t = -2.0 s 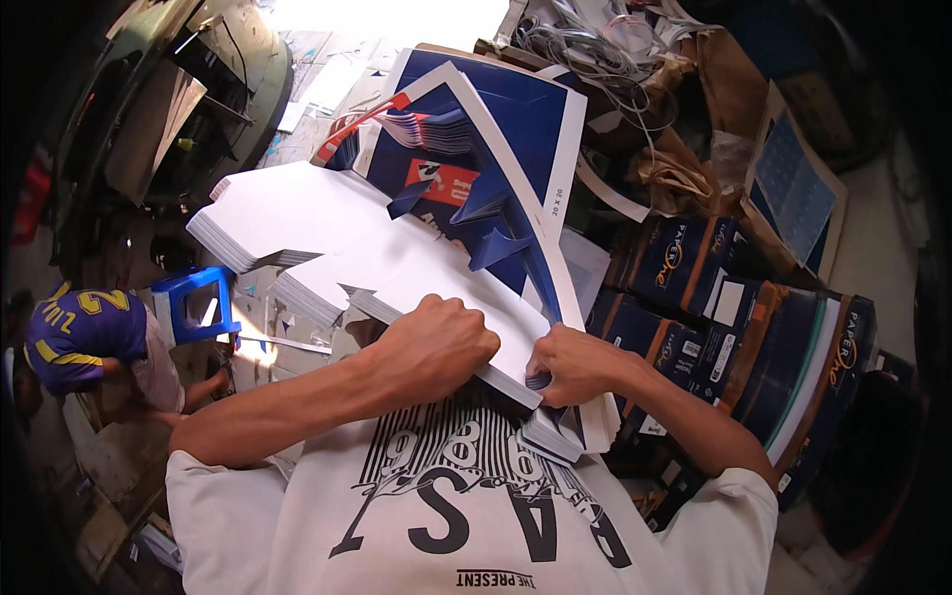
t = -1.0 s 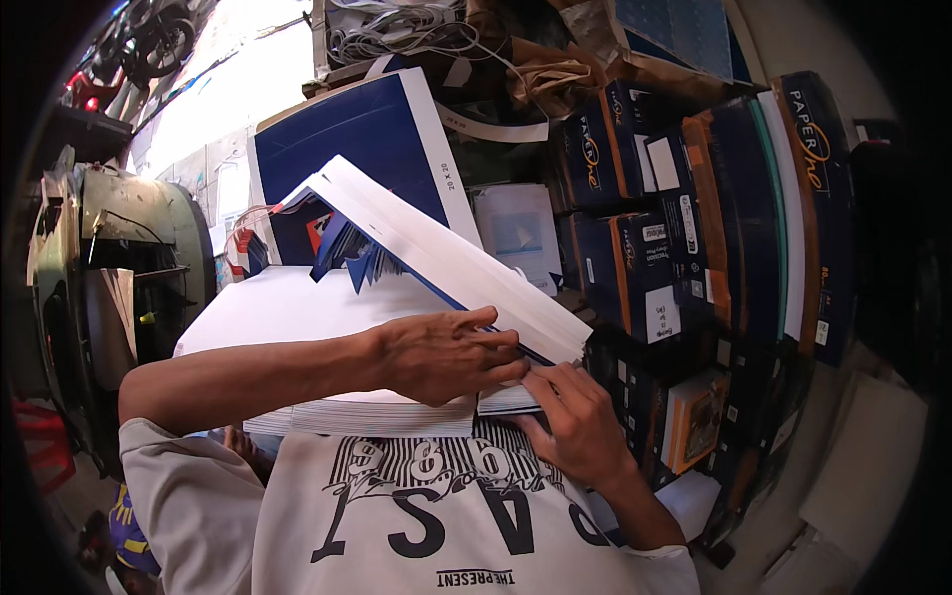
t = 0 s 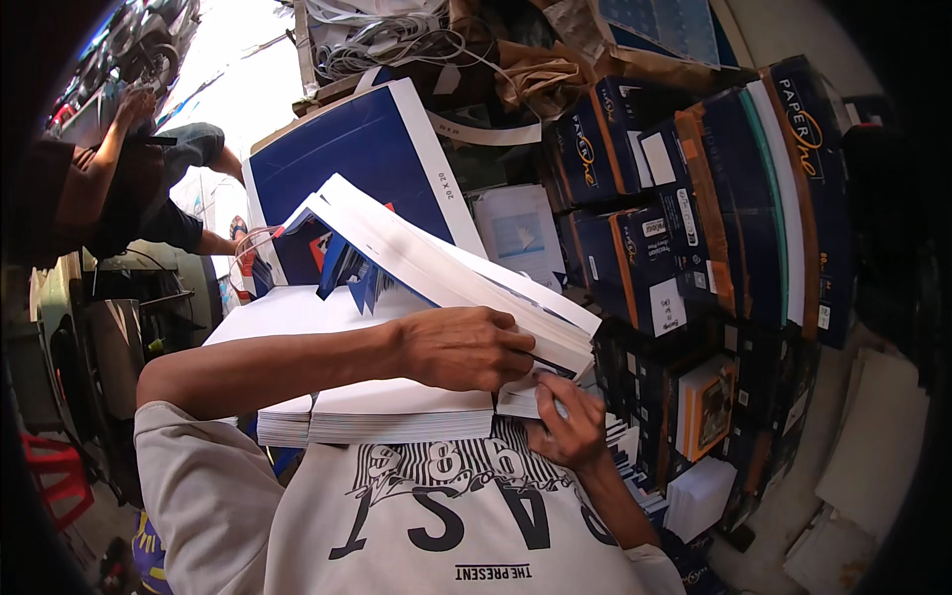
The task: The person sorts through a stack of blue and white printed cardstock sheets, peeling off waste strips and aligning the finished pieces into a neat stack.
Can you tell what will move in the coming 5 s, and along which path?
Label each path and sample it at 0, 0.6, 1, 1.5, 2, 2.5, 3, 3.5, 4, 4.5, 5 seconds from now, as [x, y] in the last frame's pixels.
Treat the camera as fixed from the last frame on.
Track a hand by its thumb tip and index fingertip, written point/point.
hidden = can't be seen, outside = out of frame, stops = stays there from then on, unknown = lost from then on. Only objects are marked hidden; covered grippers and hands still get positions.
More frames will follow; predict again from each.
stack of blue and white die-cut cardstock sheets: [379, 327] [371, 328] [401, 356] [419, 352] [459, 330] [492, 305] [500, 293] [510, 331] [502, 322] [484, 300] [420, 307]
left hand: [490, 375]/[515, 374] [496, 364]/[501, 357] [549, 382]/[610, 256] [542, 335]/[527, 301] [510, 301]/[511, 250] [549, 268]/[546, 240] [579, 285]/[573, 262] [605, 304]/[595, 287] [606, 280]/[591, 268] [576, 226]/[561, 224] [485, 202]/[482, 211]
right hand: [535, 414]/[542, 390] [537, 401]/[545, 380] [532, 403]/[540, 379] [543, 362]/[564, 312] [528, 305]/[520, 305] [532, 297]/[541, 272] [466, 313]/[516, 272] [480, 314]/[501, 269] [489, 313]/[506, 271] [467, 292]/[509, 258] [462, 312]/[520, 278]

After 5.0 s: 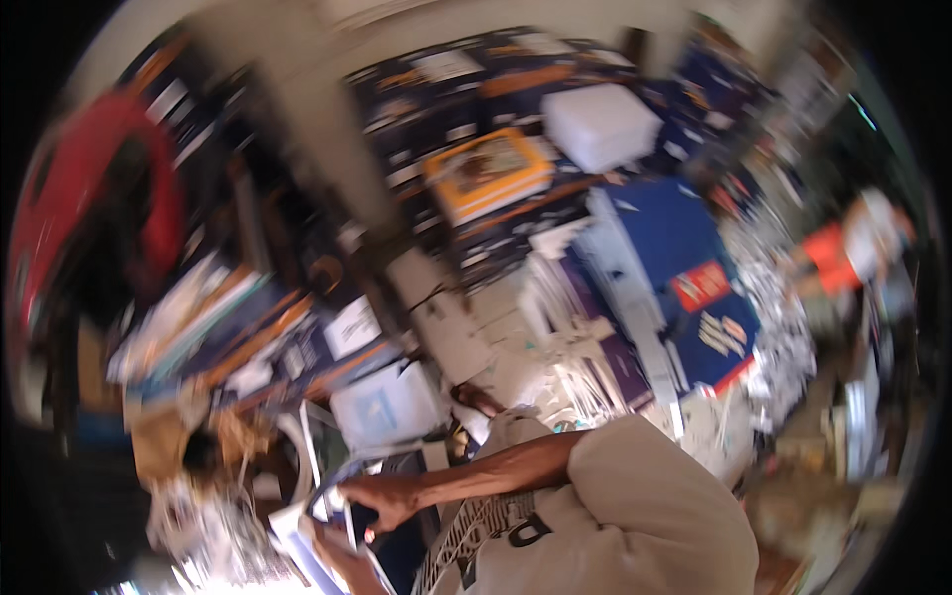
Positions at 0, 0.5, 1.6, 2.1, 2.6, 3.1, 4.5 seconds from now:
stack of blue and white die-cut cardstock sheets: [379, 553] [400, 574] [410, 586] [413, 590] [405, 592] [401, 585] [321, 576]
left hand: [307, 511]/[321, 503] [348, 490]/[346, 503] [448, 543]/[410, 542] [440, 554]/[423, 549] [447, 555]/[421, 552] [439, 558]/[423, 554] outside
right hand: [371, 535]/[341, 499] [394, 514]/[384, 496] [402, 521]/[389, 492] [404, 516]/[399, 510] [382, 515]/[371, 508] [379, 522]/[364, 495] [416, 502]/[396, 477]

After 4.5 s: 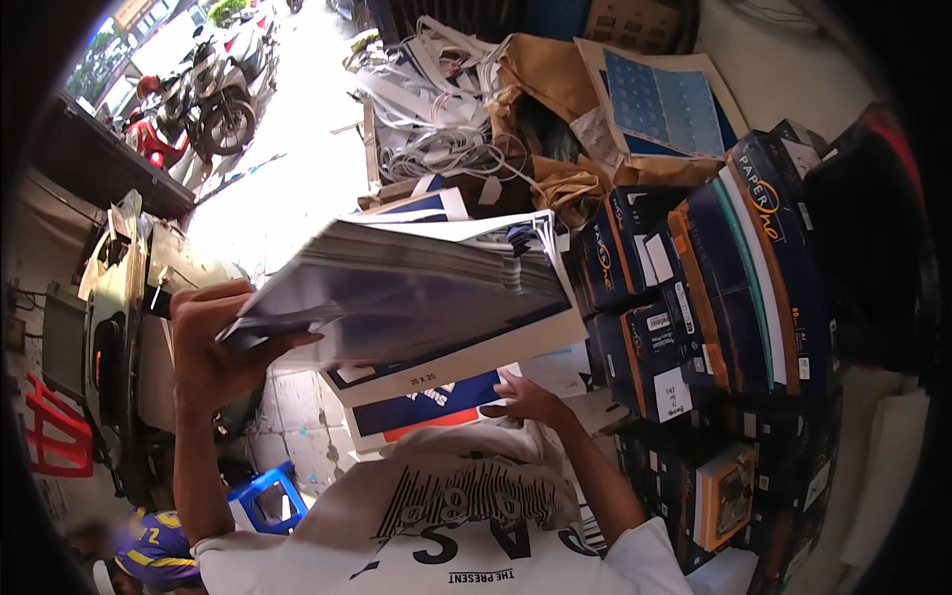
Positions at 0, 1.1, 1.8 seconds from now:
stack of blue and white die-cut cardstock sheets: [424, 297] [247, 266] [351, 392]
left hand: [304, 332]/[285, 307] [231, 370]/[232, 366] [294, 427]/[257, 431]
right hand: [485, 409]/[501, 375] [317, 155]/[367, 156] [373, 400]/[378, 372]

